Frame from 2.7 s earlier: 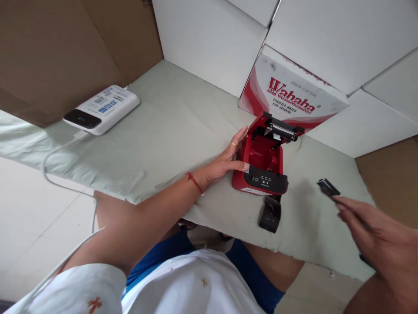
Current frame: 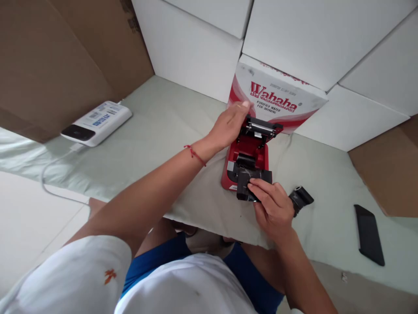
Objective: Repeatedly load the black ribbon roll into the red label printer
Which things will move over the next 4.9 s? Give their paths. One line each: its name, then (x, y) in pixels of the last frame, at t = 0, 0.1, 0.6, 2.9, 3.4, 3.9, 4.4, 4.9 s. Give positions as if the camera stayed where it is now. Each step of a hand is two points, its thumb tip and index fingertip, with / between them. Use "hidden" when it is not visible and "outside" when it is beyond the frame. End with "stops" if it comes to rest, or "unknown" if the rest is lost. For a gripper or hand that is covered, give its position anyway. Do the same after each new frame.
black ribbon roll: (302, 197) (302, 197) (302, 197) (302, 197) (302, 197) (301, 203) (253, 156) (254, 171)
black ribbon roll: (246, 162) (246, 162) hidden hidden (258, 204) stops
left hand: (247, 100)/(253, 112) (257, 100)/(255, 123) (233, 159)/(249, 161) (213, 155)/(212, 157) (220, 150)/(217, 147) (231, 150)/(209, 156) (227, 149)/(211, 154) (236, 190)/(237, 169)
right hand: (258, 196)/(244, 181) (260, 195)/(245, 182) (282, 189)/(280, 170) unknown

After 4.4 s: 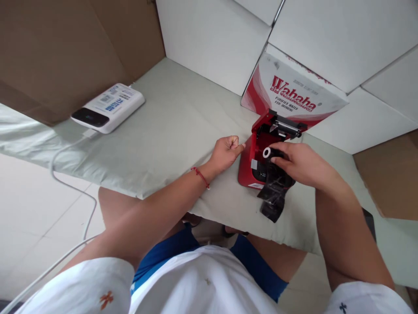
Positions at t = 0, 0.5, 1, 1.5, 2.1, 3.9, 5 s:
red label printer with black lid: (266, 153) (266, 153) (268, 152) (275, 160) (274, 156) stops
black ribbon roll: (275, 154) (272, 169) (267, 163) hidden hidden (320, 187) hidden
black ribbon roll: (274, 205) (274, 205) (274, 205) (274, 205) (274, 205) (274, 205) (298, 200)
left hand: (246, 145)/(230, 150) (264, 189)/(267, 168) (266, 191)/(277, 190) (261, 178)/(278, 161) (256, 164)/(258, 143) (235, 154)/(235, 155) (242, 138)/(236, 147)
right hand: (274, 158)/(266, 153) (264, 158)/(261, 162) (304, 123)/(296, 117) (286, 170)/(276, 160) (288, 179)/(282, 161) (394, 162)/(398, 153) (293, 200)/(284, 197)

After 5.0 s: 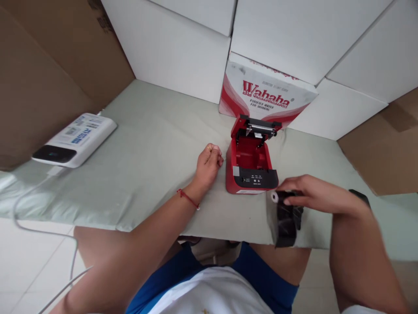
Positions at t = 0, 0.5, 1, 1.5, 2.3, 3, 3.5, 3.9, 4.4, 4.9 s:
black ribbon roll: (287, 198) (253, 154) (252, 164) (254, 168) hidden hidden hidden (250, 164) (296, 177) (288, 182)
left hand: (222, 145)/(218, 156) (212, 173)/(220, 165) (250, 196)/(263, 191) (257, 205)/(267, 197) (235, 169)/(237, 148) (238, 172)/(229, 130) (240, 170)/(232, 132) (232, 154)/(226, 134) (217, 165)/(218, 165) (221, 161)/(220, 157)
right hand: (283, 199)/(275, 197) (255, 156)/(248, 158) (251, 154)/(248, 158) (271, 145)/(260, 141) (279, 175)/(261, 163) (266, 183)/(257, 176) (265, 166)/(256, 163) (266, 162)/(260, 161) (373, 144)/(375, 162) (289, 213)/(277, 200)

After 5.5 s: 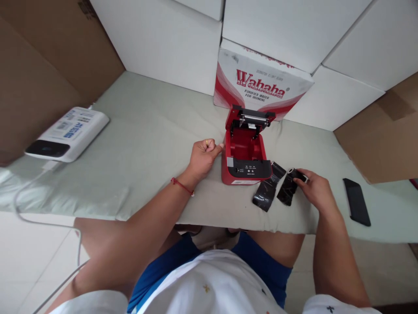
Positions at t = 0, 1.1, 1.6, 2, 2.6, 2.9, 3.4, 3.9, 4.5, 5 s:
black ribbon roll: (298, 176) (249, 159) (245, 156) (245, 156) (245, 156) hidden hidden hidden (237, 150) (235, 145)
left hand: (227, 145)/(205, 153) (226, 148)/(210, 152) (222, 147)/(210, 151) (221, 100)/(225, 105) (245, 96)/(250, 117) (248, 147)/(249, 150) (245, 150)/(246, 156) (232, 166)/(227, 118) (231, 163)/(230, 124) (214, 138)/(212, 136)
right hand: (294, 178)/(293, 174) (245, 153)/(240, 154) (254, 180)/(243, 174) (259, 178)/(251, 171) (257, 182)/(248, 179) (255, 183)/(248, 180) (260, 186)/(254, 177) (260, 171)/(278, 142) (261, 162)/(254, 160) (304, 140)/(305, 139)

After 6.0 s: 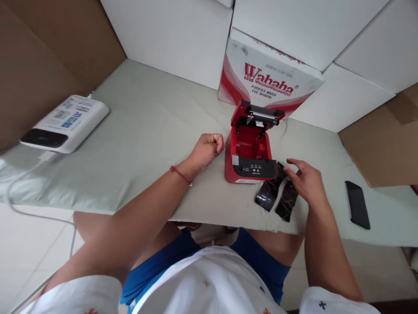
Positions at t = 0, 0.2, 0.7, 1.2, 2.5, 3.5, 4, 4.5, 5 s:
red label printer with black lid: (253, 147) (253, 147) (253, 147) (253, 147) (256, 155) (252, 146) stops
black ribbon roll: (272, 186) (275, 175) (243, 145) (249, 158) (256, 156) (255, 150) (254, 147) (291, 175) (270, 197)
left hand: (218, 151)/(216, 151) (217, 153)/(218, 153) (218, 154)/(221, 154) (220, 152)/(224, 151) (277, 113)/(256, 136) (233, 160)/(225, 123) (234, 151)/(227, 124) (214, 155)/(216, 154) (216, 156)/(218, 157)
right hand: (283, 169)/(282, 163) (276, 174)/(272, 170) (253, 148)/(245, 146) (246, 147)/(247, 156) (268, 183)/(255, 173) (273, 180)/(262, 169) (283, 152)/(274, 145) (345, 139)/(352, 134) (294, 203)/(280, 196)

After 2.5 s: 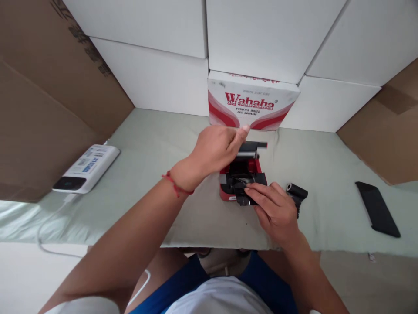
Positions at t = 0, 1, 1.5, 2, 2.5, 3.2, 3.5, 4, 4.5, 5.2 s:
red label printer with black lid: (242, 171) (237, 163) stops
black ribbon roll: (297, 193) (297, 193) (297, 193) (297, 193) (297, 193) (303, 228) (252, 164) (247, 166) (245, 171) hidden
black ribbon roll: (240, 173) (238, 167) (236, 164) (279, 187) (264, 212) stops
left hand: (250, 131)/(240, 153) (224, 179)/(215, 145) (222, 170)/(216, 146) (207, 175)/(209, 175) (210, 176)/(211, 177) (210, 177)/(213, 177) (210, 176)/(212, 176) (241, 202)/(247, 189) (247, 196)/(255, 194) (246, 204)/(258, 199)
right hand: (257, 197)/(240, 189) (263, 193)/(248, 185) (265, 165)/(255, 160) (320, 145)/(329, 138) (292, 216)/(277, 209) (301, 230)/(280, 218) (248, 170)/(240, 163) (240, 165)/(240, 165) (241, 164)/(235, 168) (247, 169)/(239, 167)

